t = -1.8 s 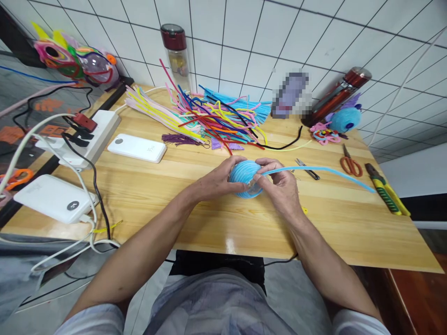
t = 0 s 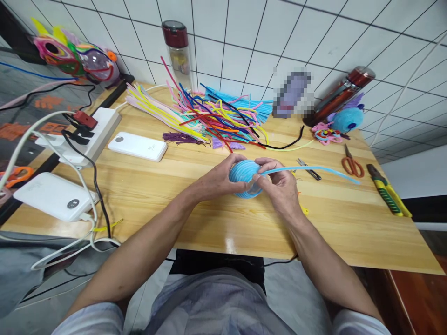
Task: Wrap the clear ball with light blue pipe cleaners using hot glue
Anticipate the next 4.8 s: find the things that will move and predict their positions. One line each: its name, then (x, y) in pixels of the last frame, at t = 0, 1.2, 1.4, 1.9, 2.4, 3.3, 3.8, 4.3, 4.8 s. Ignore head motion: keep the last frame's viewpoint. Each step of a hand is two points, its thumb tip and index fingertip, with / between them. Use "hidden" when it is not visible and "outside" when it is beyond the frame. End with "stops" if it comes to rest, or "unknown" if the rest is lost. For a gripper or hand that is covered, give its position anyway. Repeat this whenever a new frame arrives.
left hand: (256, 187)/(249, 164) (253, 176)/(248, 165) (237, 160)/(239, 156) (242, 170)/(241, 175) (227, 138)/(221, 139) (231, 182)/(238, 179) (231, 178)/(230, 181) (221, 169)/(215, 176) (212, 160)/(214, 165)

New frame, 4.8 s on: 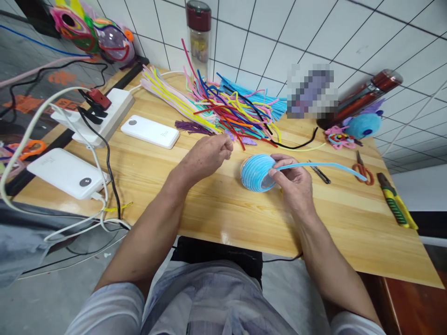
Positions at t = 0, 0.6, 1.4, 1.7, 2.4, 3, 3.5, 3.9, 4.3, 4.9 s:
left hand: (225, 152)/(227, 157) (237, 140)/(228, 148) (245, 145)/(236, 146) (243, 146)/(230, 141) (241, 145)/(231, 140) (251, 141)/(231, 141) (249, 141)/(231, 136) (246, 144)/(230, 137) stops

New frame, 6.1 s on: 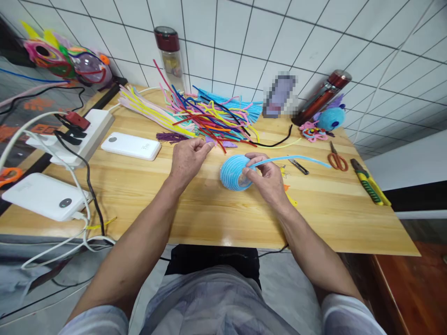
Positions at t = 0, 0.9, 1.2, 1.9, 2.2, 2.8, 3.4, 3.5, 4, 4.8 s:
left hand: (212, 143)/(205, 155) (212, 149)/(210, 154) (213, 146)/(207, 161) (216, 145)/(216, 140) (220, 149)/(217, 164) (208, 136)/(207, 151) (245, 177)/(243, 157) (244, 177)/(243, 158) (240, 177)/(237, 159) (243, 176)/(236, 160)

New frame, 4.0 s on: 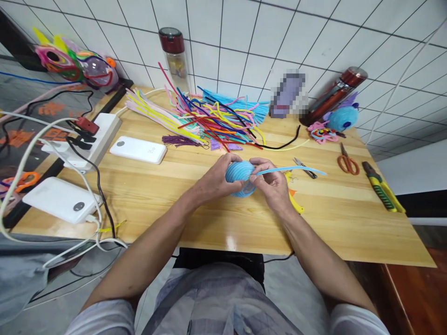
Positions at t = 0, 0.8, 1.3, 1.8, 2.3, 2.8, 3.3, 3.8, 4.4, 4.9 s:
clear ball wrapped in light blue pipe cleaners: (241, 179) (240, 179) (241, 179) (241, 179) (237, 166) (237, 166) (239, 161) (237, 159) (238, 162) (240, 164)
yellow hot glue gun: (293, 195) (293, 195) (293, 195) (293, 195) (293, 195) (293, 195) (285, 188) (346, 174) (288, 172) (282, 174)
left hand: (245, 184)/(242, 165) (248, 183)/(242, 165) (243, 183)/(245, 164) (246, 182)/(243, 164) (238, 165)/(231, 148) (240, 165)/(231, 148) (239, 158)/(228, 145) (234, 154)/(230, 144) (235, 156)/(234, 144) (241, 158)/(239, 146)
right hand: (249, 177)/(251, 177) (246, 177)/(249, 176) (248, 176)/(252, 175) (247, 176)/(252, 173) (304, 162)/(294, 168) (308, 177)/(295, 184) (284, 197)/(288, 183) (317, 185)/(308, 172) (285, 188)/(267, 174) (282, 186)/(262, 180)

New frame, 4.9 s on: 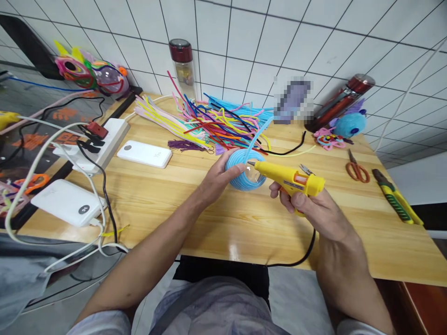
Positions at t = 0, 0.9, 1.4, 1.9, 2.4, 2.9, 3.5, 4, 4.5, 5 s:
clear ball wrapped in light blue pipe cleaners: (246, 169) (246, 170) (247, 171) (246, 171) (247, 171) (248, 171) (247, 172) (229, 156) (250, 172) (252, 178)
yellow hot glue gun: (290, 181) (290, 182) (291, 182) (291, 183) (293, 182) (294, 182) (314, 176) (297, 175) (288, 190) (274, 189)
left hand: (247, 163)/(244, 152) (248, 165)/(247, 153) (249, 166)/(246, 155) (249, 165)/(246, 153) (250, 165)/(247, 155) (250, 166)/(247, 155) (247, 166)/(244, 154) (224, 144)/(223, 145) (252, 170)/(246, 156) (255, 177)/(249, 159)
right hand: (291, 194)/(268, 187) (291, 196)/(272, 196) (292, 196)/(273, 197) (292, 196)/(275, 197) (291, 196)/(275, 196) (293, 194)/(278, 196) (306, 190)/(289, 176) (289, 188)/(294, 181) (284, 181)/(285, 172) (262, 165)/(265, 165)

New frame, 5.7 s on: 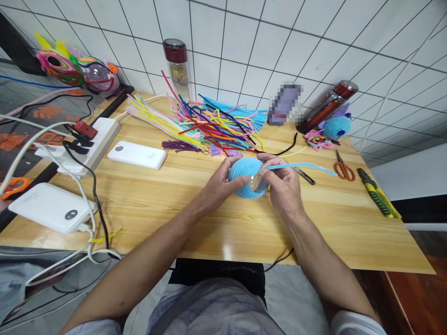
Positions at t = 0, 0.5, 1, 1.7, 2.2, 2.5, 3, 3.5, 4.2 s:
left hand: (251, 177)/(244, 160) (250, 179)/(243, 161) (249, 179)/(239, 161) (249, 179)/(240, 161) (252, 184)/(241, 162) (252, 183)/(241, 163) (246, 186)/(243, 160) (247, 187)/(241, 164) (242, 181)/(244, 162)
right hand: (259, 170)/(263, 171) (256, 173)/(260, 174) (272, 169)/(272, 166) (258, 173)/(258, 179) (258, 177)/(259, 180) (260, 178)/(260, 181) (257, 180)/(257, 182) (254, 180)/(253, 182) (253, 180)/(254, 183)

